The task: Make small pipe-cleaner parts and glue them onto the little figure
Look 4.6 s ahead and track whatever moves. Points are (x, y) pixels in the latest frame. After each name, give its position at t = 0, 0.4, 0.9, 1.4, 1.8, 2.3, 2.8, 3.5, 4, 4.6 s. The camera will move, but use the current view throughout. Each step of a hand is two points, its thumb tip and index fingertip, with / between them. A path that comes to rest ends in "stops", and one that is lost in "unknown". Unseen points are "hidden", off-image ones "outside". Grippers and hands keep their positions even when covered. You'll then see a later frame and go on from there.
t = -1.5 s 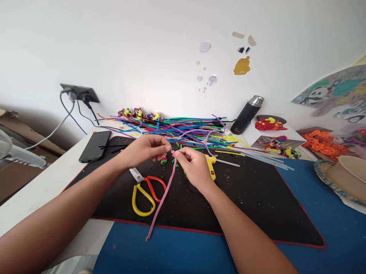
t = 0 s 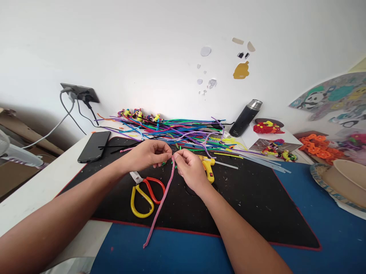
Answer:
pink pipe cleaner: (163, 198) (166, 191) (164, 196) (169, 199) (183, 195) (186, 197) (186, 197) (183, 195) (182, 196) (169, 192)
left hand: (176, 158)/(169, 160) (174, 150)/(167, 152) (174, 154)/(169, 156) (166, 161)/(165, 163) (168, 165)/(164, 166) (172, 154)/(165, 155) (172, 158)/(166, 158) (174, 159)/(170, 161) (174, 160)/(168, 160) (175, 155)/(171, 157)
right hand: (173, 154)/(174, 161) (170, 156)/(171, 163) (168, 162)/(168, 167) (170, 164)/(170, 170) (173, 159)/(173, 165) (172, 157)/(171, 164) (175, 155)/(173, 163) (174, 156)/(174, 164) (173, 156)/(172, 164) (171, 155)/(171, 163)

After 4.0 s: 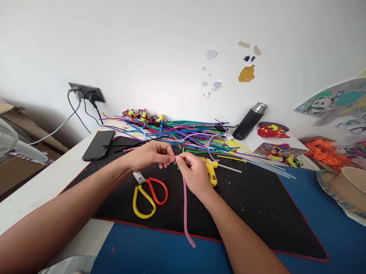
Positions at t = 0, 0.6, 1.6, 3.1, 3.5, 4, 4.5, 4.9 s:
pink pipe cleaner: (185, 198) (172, 194) (164, 200) (161, 201) (159, 195) (159, 198) (155, 199) (153, 199)
left hand: (177, 162)/(172, 161) (178, 156)/(174, 158) (177, 158)/(172, 162) (176, 159)/(170, 161) (174, 163)/(169, 164) (172, 163)/(168, 166) (169, 163)/(167, 166) (173, 161)/(169, 164)
right hand: (177, 158)/(176, 165) (175, 156)/(174, 164) (174, 156)/(175, 164) (171, 159)/(172, 165) (171, 161)/(171, 168) (171, 164)/(170, 170) (170, 165)/(169, 170) (171, 160)/(171, 168)

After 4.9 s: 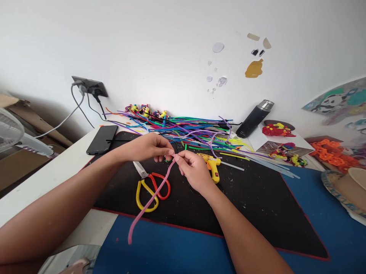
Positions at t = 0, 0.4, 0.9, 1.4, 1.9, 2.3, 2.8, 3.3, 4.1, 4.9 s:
pink pipe cleaner: (156, 193) (159, 194) (161, 190) (166, 191) (169, 189) (169, 190) (172, 193) (169, 188) (162, 187) (170, 193)
left hand: (176, 156)/(172, 159) (176, 156)/(172, 158) (178, 157)/(173, 158) (179, 152)/(172, 154) (181, 153)/(176, 156) (183, 155)/(177, 157) (181, 156)/(173, 157) stops

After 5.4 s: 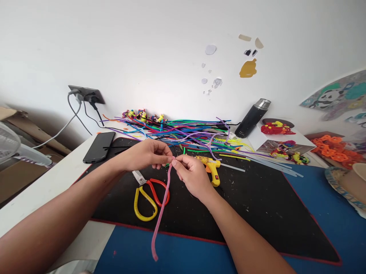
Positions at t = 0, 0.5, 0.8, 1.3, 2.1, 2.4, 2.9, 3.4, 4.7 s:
pink pipe cleaner: (164, 204) (150, 198) (155, 201) (156, 202) (156, 197) (158, 196) (157, 198) stops
left hand: (176, 162)/(170, 163) (177, 161)/(171, 163) (179, 162)/(171, 163) (178, 156)/(171, 160) (177, 159)/(171, 161) (181, 160)/(174, 162) (180, 160)/(174, 162) (178, 157)/(171, 161) (174, 155)/(176, 158)
right hand: (172, 161)/(171, 167) (172, 161)/(171, 167) (174, 158)/(174, 169) (175, 157)/(176, 168) (177, 158)/(180, 170) (177, 159)/(176, 169) stops

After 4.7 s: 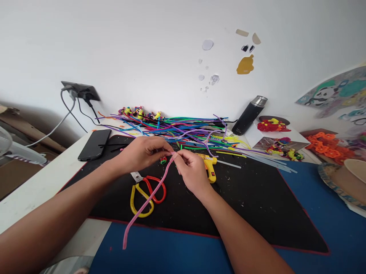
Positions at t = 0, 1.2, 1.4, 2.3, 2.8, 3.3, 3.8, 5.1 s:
pink pipe cleaner: (152, 196) (150, 193) (150, 193) (148, 195) (148, 192) (146, 190) (149, 196) (147, 192)

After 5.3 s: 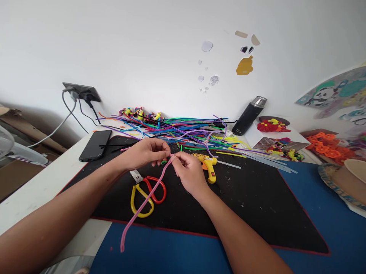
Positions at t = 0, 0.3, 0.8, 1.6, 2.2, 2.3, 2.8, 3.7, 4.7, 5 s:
pink pipe cleaner: (149, 197) (145, 195) (143, 196) (140, 189) (162, 145) (162, 139) (126, 132) (92, 119) (108, 122) (157, 126)
pink-red lighter: hidden hidden hidden hidden hidden hidden (126, 148) hidden (152, 143) (171, 160)
left hand: (174, 155)/(168, 158) (174, 154)/(168, 157) (172, 155)/(168, 158) (175, 157)/(167, 156) (169, 147)/(163, 154) (167, 142)/(162, 148) (142, 112)/(141, 123) (108, 91)/(114, 102) (127, 99)/(130, 111) (160, 125)/(157, 139)
right hand: (171, 156)/(171, 167) (171, 156)/(172, 167) (169, 156)/(171, 167) (174, 151)/(175, 159) (189, 141)/(185, 149) (193, 139)/(189, 147) (180, 147)/(181, 155) (139, 156)/(139, 159) (157, 131)/(158, 143) (172, 145)/(169, 156)

